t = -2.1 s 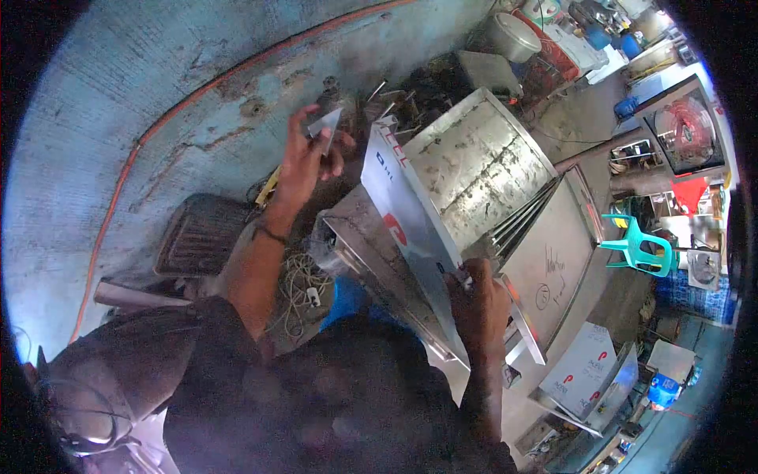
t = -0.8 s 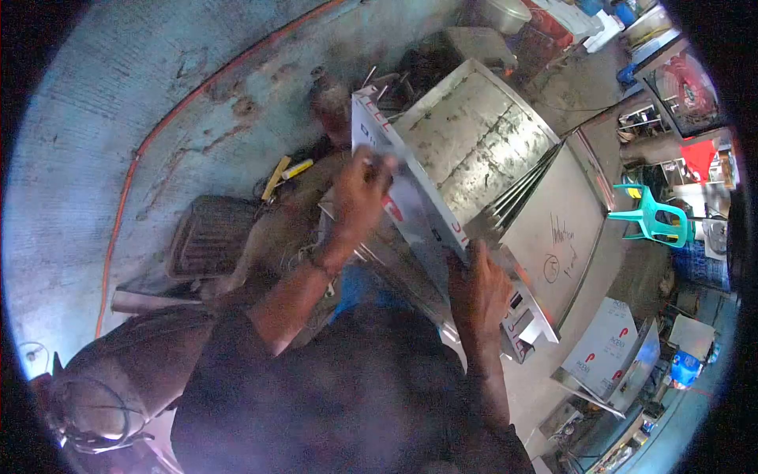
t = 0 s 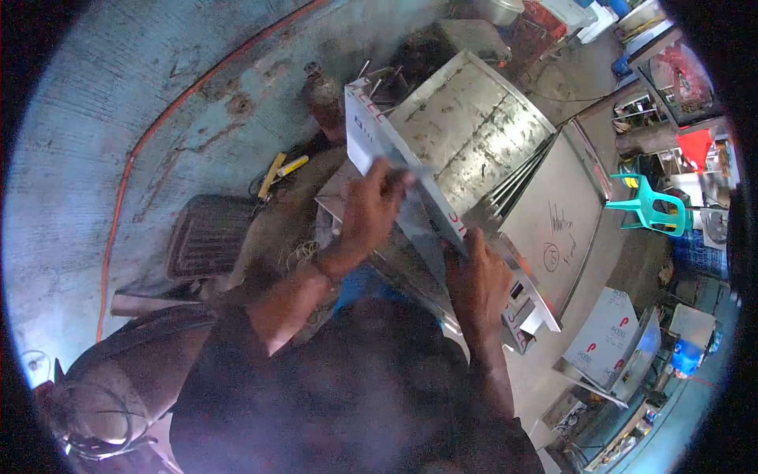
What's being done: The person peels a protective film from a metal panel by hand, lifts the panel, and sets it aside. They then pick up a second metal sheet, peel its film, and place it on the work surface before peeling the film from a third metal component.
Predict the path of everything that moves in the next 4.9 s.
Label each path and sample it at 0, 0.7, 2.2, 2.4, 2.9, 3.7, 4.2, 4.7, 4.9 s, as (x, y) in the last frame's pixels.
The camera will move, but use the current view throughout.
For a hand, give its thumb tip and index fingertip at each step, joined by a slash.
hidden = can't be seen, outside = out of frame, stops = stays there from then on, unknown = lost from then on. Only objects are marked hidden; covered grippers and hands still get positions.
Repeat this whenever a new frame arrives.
film-covered stainless steel panel: (422, 216) (419, 214) (442, 236) (440, 235) (438, 223) (438, 220) (445, 227) (440, 222) (452, 232)
small triangular metal scraper: (409, 174) (377, 133) (416, 124) (411, 136) (446, 185) (465, 187) (461, 186) (471, 198) (484, 215)
left hand: (412, 171)/(395, 176) (397, 150)/(377, 156) (420, 128)/(411, 137) (413, 142)/(400, 150) (443, 180)/(418, 181) (466, 193)/(441, 193) (467, 194)/(443, 196) (480, 215)/(460, 216) (487, 223)/(466, 226)
right hand: (448, 252)/(470, 243) (443, 255)/(467, 245) (498, 319)/(532, 317) (502, 312)/(537, 312) (492, 307)/(540, 317) (497, 302)/(540, 304) (504, 321)/(542, 306) (485, 297)/(532, 298) (489, 302)/(539, 304)

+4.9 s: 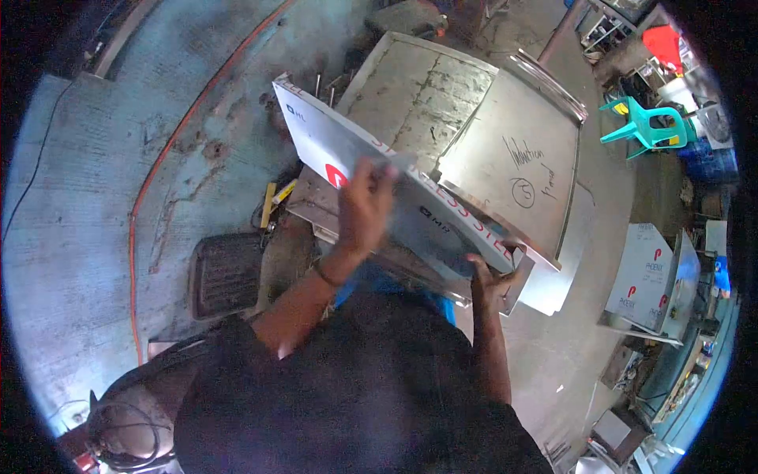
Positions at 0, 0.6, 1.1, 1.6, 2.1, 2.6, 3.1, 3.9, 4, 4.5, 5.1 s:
film-covered stainless steel panel: (398, 196) (382, 185) (385, 187) (387, 190) (390, 194) (390, 195) (389, 194) (383, 188) (382, 190) (382, 190) (377, 196)
small triangular metal scraper: (396, 162) (432, 199) (452, 216) (464, 226) (486, 245) (496, 260) (490, 246) (457, 214) (497, 260) (498, 258) (301, 166)
left hand: (397, 167)/(384, 180) (434, 206)/(416, 205) (452, 220)/(434, 220) (461, 231)/(446, 234) (479, 242)/(464, 241) (496, 267)/(478, 257) (487, 251)/(472, 250) (458, 223)/(446, 222) (490, 260)/(475, 251) (496, 266)/(484, 255) (306, 151)/(318, 157)
right hand: (461, 256)/(521, 246) (460, 262)/(510, 232) (459, 249)/(504, 241) (461, 253)/(495, 239) (461, 259)/(495, 239) (465, 261)/(494, 241) (466, 257)/(496, 241) (463, 256)/(499, 240) (463, 260)/(497, 240) (468, 256)/(498, 241) (466, 275)/(502, 245)

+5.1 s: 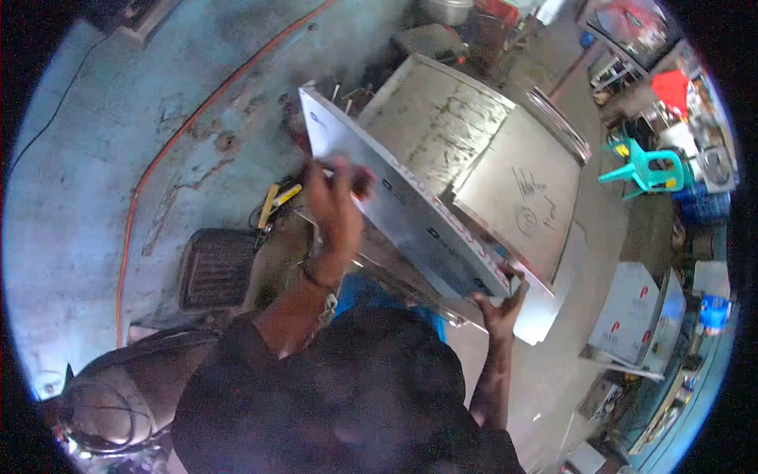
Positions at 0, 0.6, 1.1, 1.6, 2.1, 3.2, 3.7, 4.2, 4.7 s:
film-covered stainless steel panel: (393, 209) (370, 183) (355, 166) (368, 105) (426, 191) (431, 164) (422, 147) (411, 150) (431, 185)
small triangular metal scraper: (334, 168) (306, 107) (296, 81) (197, 26) (512, 88) (426, 146) (253, 96) (344, 125) (331, 95)
left hand: (343, 154)/(350, 162) (309, 110)/(310, 118) (294, 91)/(296, 99) outside (490, 96)/(454, 90) (404, 150)/(403, 150) (250, 107)/(271, 108) (335, 128)/(347, 128) (316, 95)/(326, 112)
right hand: (469, 292)/(505, 267) (376, 177)/(410, 158) (354, 157)/(392, 171) (424, 206)/(442, 203) (455, 251)/(494, 233) (480, 207)/(575, 177) (479, 217)/(596, 166) (426, 174)/(488, 140) (573, 285)/(618, 259)

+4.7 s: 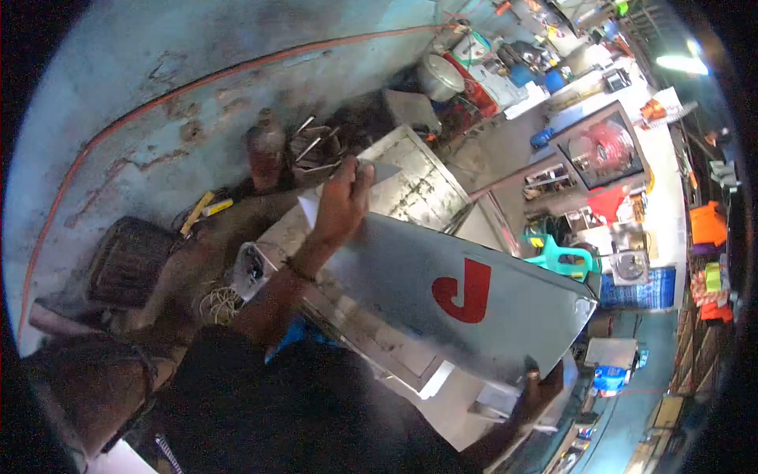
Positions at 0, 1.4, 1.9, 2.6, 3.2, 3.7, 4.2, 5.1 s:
film-covered stainless steel panel: (448, 289) (399, 301) (378, 272) (368, 254) (368, 253) (368, 253) (372, 252) (375, 258)
small triangular metal scraper: (379, 172) (427, 237) (352, 179) (341, 154) (343, 150) (343, 150) (352, 164) (363, 199)
left hand: (370, 167)/(361, 182) (425, 236)/(414, 229) (351, 185)/(345, 188) (339, 156)/(333, 159) (340, 155)/(329, 164) (343, 151)/(331, 159) (357, 169)/(343, 175) (368, 201)/(353, 204)
right hand: (523, 365)/(548, 349) (466, 396)/(470, 388) (409, 314)/(434, 294) (414, 307)/(432, 302) (411, 306)/(431, 317) (412, 306)/(431, 320) (412, 308)/(431, 318) (409, 307)/(431, 313)

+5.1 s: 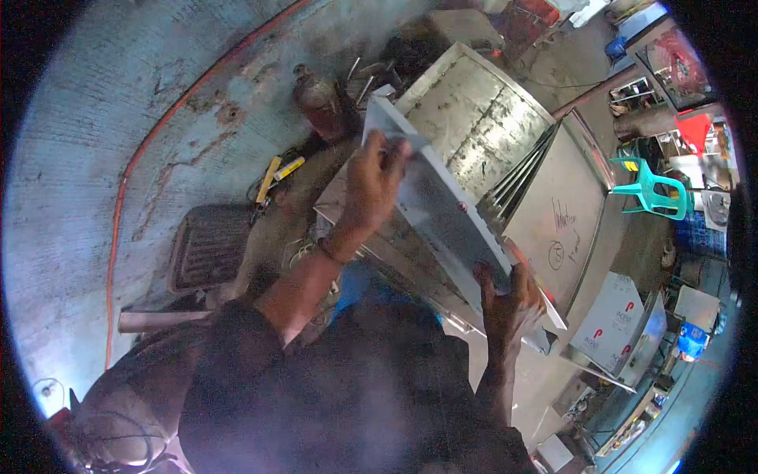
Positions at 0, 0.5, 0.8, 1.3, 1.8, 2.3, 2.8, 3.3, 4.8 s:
film-covered stainless steel panel: (438, 211) (441, 215) (442, 216) (448, 223) (452, 230) (451, 220) (452, 228) (460, 228) (478, 254)
small triangular metal scraper: (406, 143) (419, 150) (425, 161) (446, 185) (458, 210) (465, 220) (456, 197) (463, 203) (486, 199)
left hand: (411, 146)/(396, 151) (431, 171)/(413, 172) (439, 177)/(422, 178) (446, 190)/(433, 192) (455, 210)/(434, 207) (464, 219)/(440, 215) (468, 220)/(446, 210) (466, 204)/(445, 201) (486, 205)/(470, 210)
right hand: (483, 269)/(509, 278) (483, 269)/(509, 276) (489, 269)/(510, 275) (489, 270)/(510, 273) (484, 276)/(507, 281) (487, 276)/(510, 273) (487, 277)/(510, 272) (490, 277)/(513, 268) (538, 320)/(562, 308)

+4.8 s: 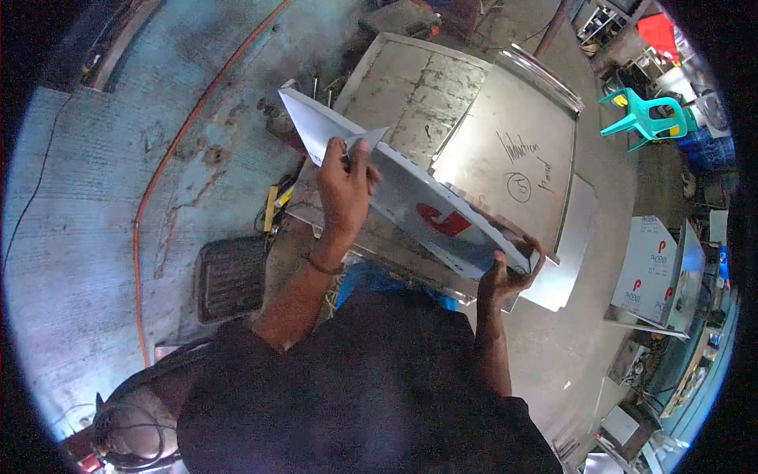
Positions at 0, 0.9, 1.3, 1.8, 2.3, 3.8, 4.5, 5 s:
film-covered stainless steel panel: (403, 199) (405, 200) (403, 200) (408, 193) (413, 194) (425, 204) (398, 202) (383, 182)
small triangular metal scraper: (367, 139) (397, 163) (397, 161) (459, 217) (492, 240) (503, 244) (367, 151) (285, 156)
left hand: (363, 142)/(360, 154) (401, 164)/(391, 177) (405, 164)/(394, 180) (462, 219)/(454, 219) (492, 244)/(483, 245) (503, 253)/(490, 253) (376, 153)/(368, 164) (284, 156)/(295, 155)
right hand: (494, 251)/(534, 237) (526, 272)/(525, 240) (533, 278)/(518, 240) (533, 281)/(524, 234) (520, 259)/(518, 233) (538, 306)/(519, 233) (534, 308)/(515, 240) (512, 276)/(533, 243)

